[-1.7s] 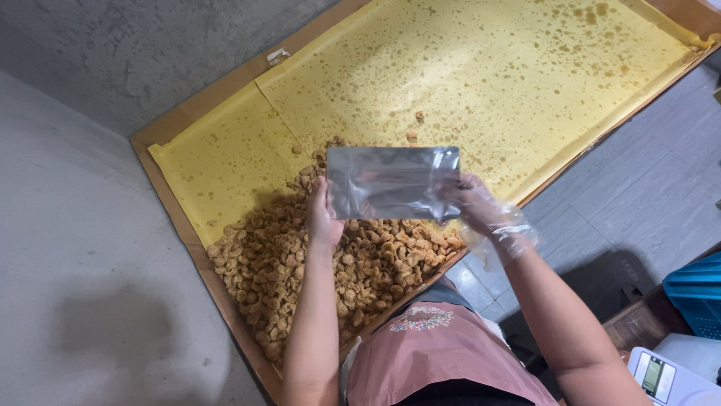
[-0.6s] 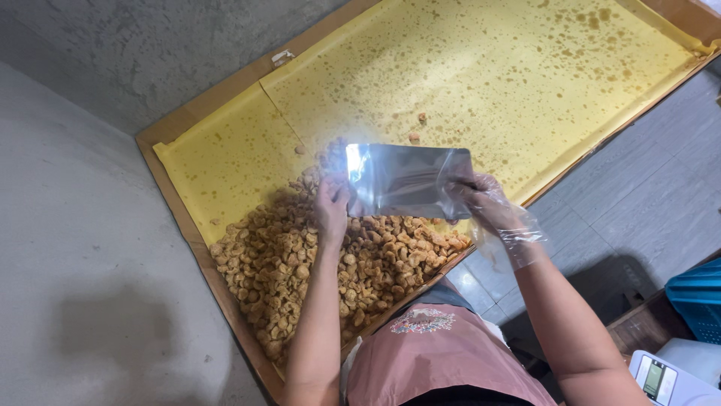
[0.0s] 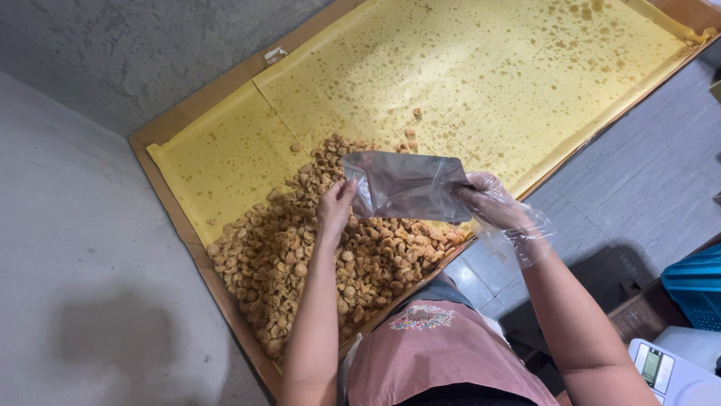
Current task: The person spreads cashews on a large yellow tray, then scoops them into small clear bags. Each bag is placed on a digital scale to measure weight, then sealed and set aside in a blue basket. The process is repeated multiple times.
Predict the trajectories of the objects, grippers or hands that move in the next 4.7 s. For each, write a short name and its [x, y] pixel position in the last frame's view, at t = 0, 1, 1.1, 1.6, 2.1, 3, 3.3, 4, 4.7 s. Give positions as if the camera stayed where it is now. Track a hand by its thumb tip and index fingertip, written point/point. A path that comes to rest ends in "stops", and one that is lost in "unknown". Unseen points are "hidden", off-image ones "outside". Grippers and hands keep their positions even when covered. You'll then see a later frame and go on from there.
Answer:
clear and silver zip pouch: [407, 186] [383, 145] [362, 135] [349, 119] [350, 148] [424, 178] [424, 179] [397, 167] [386, 162]
left hand: [349, 189]/[354, 193] [367, 151]/[378, 134] [350, 152]/[352, 128] [330, 131]/[331, 108] [332, 161]/[334, 131] [438, 190]/[408, 165] [432, 194]/[410, 162] [397, 180]/[381, 151] [386, 179]/[371, 141]
right hand: [456, 196]/[447, 189] [423, 138]/[414, 132] [433, 111]/[431, 110] [372, 138]/[372, 152] [389, 169]/[399, 186] [478, 115]/[453, 120] [454, 137]/[450, 127] [460, 160]/[460, 169] [434, 142]/[410, 158]

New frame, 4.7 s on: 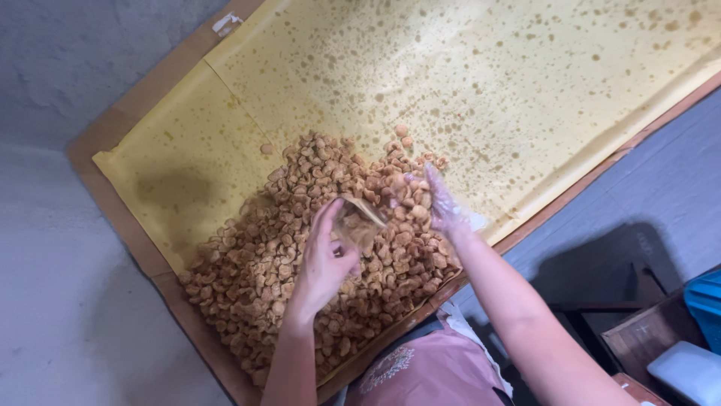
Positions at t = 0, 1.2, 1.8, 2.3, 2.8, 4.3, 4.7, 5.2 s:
clear and silver zip pouch: [357, 224] [401, 209] [386, 208] [361, 201] [348, 216] [400, 194] [402, 193] [393, 183]
left hand: [357, 251]/[338, 193] [412, 226]/[409, 183] [373, 226]/[369, 186] [353, 214]/[346, 179] [338, 238]/[331, 196] [397, 210]/[392, 172] [393, 210]/[390, 172] [382, 202]/[382, 168]
right hand: [428, 161]/[398, 176] [428, 217]/[416, 209] [465, 168]/[459, 139] [448, 108]/[462, 93] [378, 186]/[377, 188] [426, 194]/[405, 195] [416, 190]/[398, 190] [455, 204]/[448, 176]

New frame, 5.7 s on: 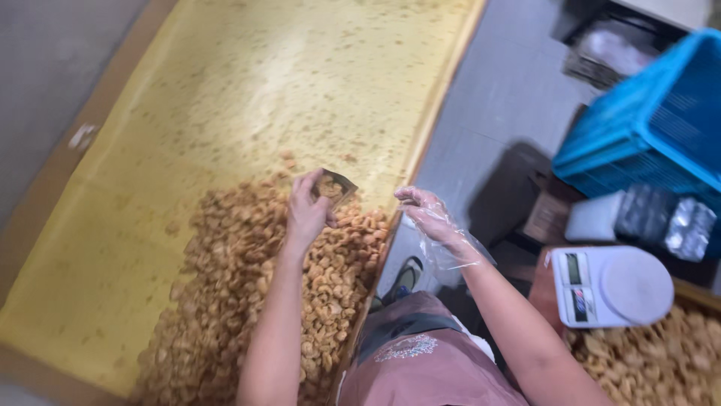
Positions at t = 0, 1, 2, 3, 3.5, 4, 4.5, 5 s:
clear and silver zip pouch: [333, 192] outside outside outside outside outside outside outside
left hand: [323, 202]/[323, 172] outside outside outside outside outside outside outside
right hand: [403, 208]/[398, 195] [652, 343]/[665, 339] [717, 364]/[720, 356] outside outside outside outside [695, 365]/[670, 335]

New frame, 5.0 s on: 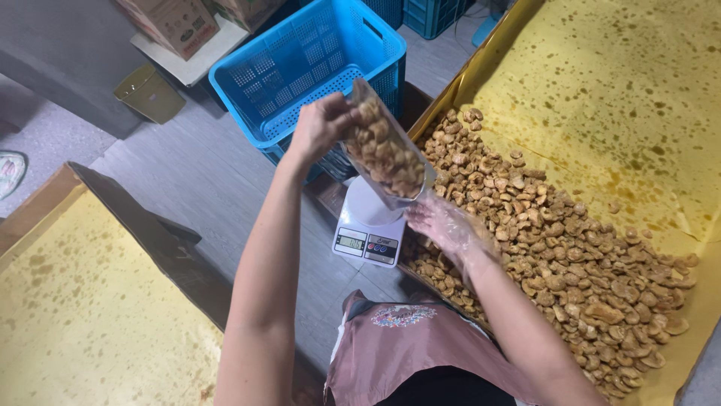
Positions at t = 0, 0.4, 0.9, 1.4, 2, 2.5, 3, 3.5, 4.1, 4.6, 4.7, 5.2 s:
clear and silver zip pouch: [384, 147] [391, 124] [403, 144] [399, 151] [379, 144] [390, 269] [377, 277] [373, 281] [376, 278] [370, 257] [361, 246] [242, 50]
left hand: [356, 114]/[348, 118] [354, 78]/[337, 88] [386, 120]/[395, 104] [378, 158]/[387, 133] [365, 114]/[354, 108] [376, 218]/[364, 218] [367, 223]/[357, 219] [364, 217]/[366, 210] [337, 244]/[328, 240] [348, 213]/[356, 224] [341, 201]/[353, 220] [239, 47]/[254, 56]
right hand: [438, 196]/[420, 194] [444, 168]/[431, 161] [436, 165]/[423, 151] [429, 175]/[411, 163] [412, 194]/[402, 188] [390, 211]/[392, 197] [369, 207]/[354, 204] [385, 216]/[372, 208] [384, 217]/[377, 213] [376, 206]/[374, 209] [373, 194]/[376, 201] [307, 55]/[305, 61]

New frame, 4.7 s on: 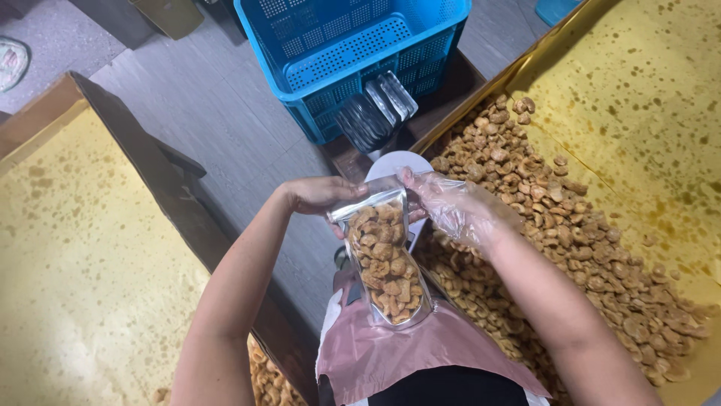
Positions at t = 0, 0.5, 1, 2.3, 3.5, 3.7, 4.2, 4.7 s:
clear and silver zip pouch: [383, 251] [303, 16] [348, 103] hidden hidden hidden hidden hidden
clear and silver zip pouch: hidden hidden hidden [355, 148] outside outside outside outside
left hand: [366, 189]/[373, 208] outside [353, 85]/[361, 82] [354, 152]/[355, 158] outside outside outside outside
right hand: [403, 189]/[403, 192] [356, 2]/[352, 8] [359, 38]/[363, 50] [402, 134]/[394, 136] outside outside outside outside

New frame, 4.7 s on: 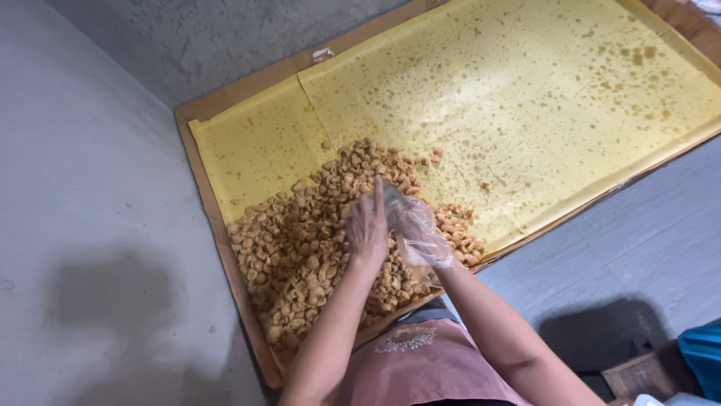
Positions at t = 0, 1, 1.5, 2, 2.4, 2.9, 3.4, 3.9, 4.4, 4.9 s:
clear and silver zip pouch: [381, 203] [406, 191] [405, 186] [407, 186] [407, 187] [401, 191] [419, 197] [428, 189] [387, 125] [322, 122]
left hand: [373, 223]/[374, 179] [330, 182]/[342, 171] [337, 188]/[353, 178] [354, 192]/[352, 168] [363, 190]/[349, 172] [359, 189]/[351, 195] [359, 193]/[360, 196] [360, 189]/[365, 186] [378, 143]/[387, 132] [313, 139]/[308, 107]
right hand: [394, 202]/[391, 197] [462, 197]/[461, 189] [460, 193]/[457, 186] [451, 192]/[448, 186] [448, 195]/[444, 186] [439, 201]/[431, 196] [468, 204]/[462, 201] [448, 191]/[440, 191] [404, 138]/[399, 137] [357, 144]/[351, 140]

